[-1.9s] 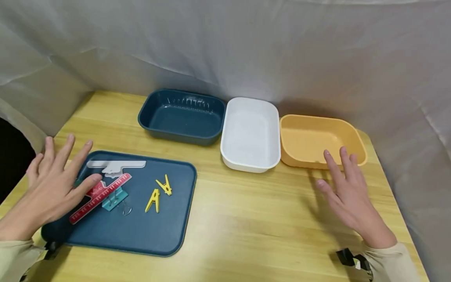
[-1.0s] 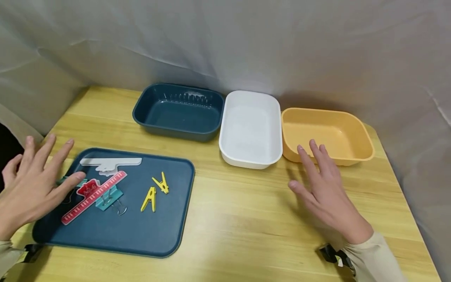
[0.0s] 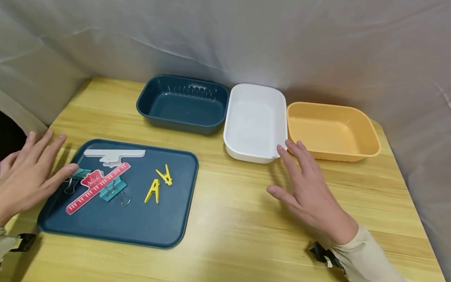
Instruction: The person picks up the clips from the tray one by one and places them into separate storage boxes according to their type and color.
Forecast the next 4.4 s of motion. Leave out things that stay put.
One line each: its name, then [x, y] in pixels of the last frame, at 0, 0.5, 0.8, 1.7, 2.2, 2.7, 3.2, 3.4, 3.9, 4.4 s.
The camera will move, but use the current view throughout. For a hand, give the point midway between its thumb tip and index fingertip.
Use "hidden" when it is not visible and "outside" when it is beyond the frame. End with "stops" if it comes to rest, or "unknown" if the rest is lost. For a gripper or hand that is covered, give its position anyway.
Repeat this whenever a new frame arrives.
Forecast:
left hand: [70, 147] [61, 143] [57, 142] [62, 148] [66, 153] [73, 164] stops
right hand: [274, 166] [255, 170] [240, 174] [203, 183] [194, 186] stops

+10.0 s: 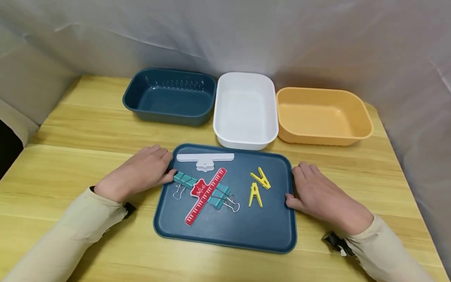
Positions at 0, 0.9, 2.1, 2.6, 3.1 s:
right hand: [293, 186] [291, 186] [290, 182] [295, 150] [316, 114]

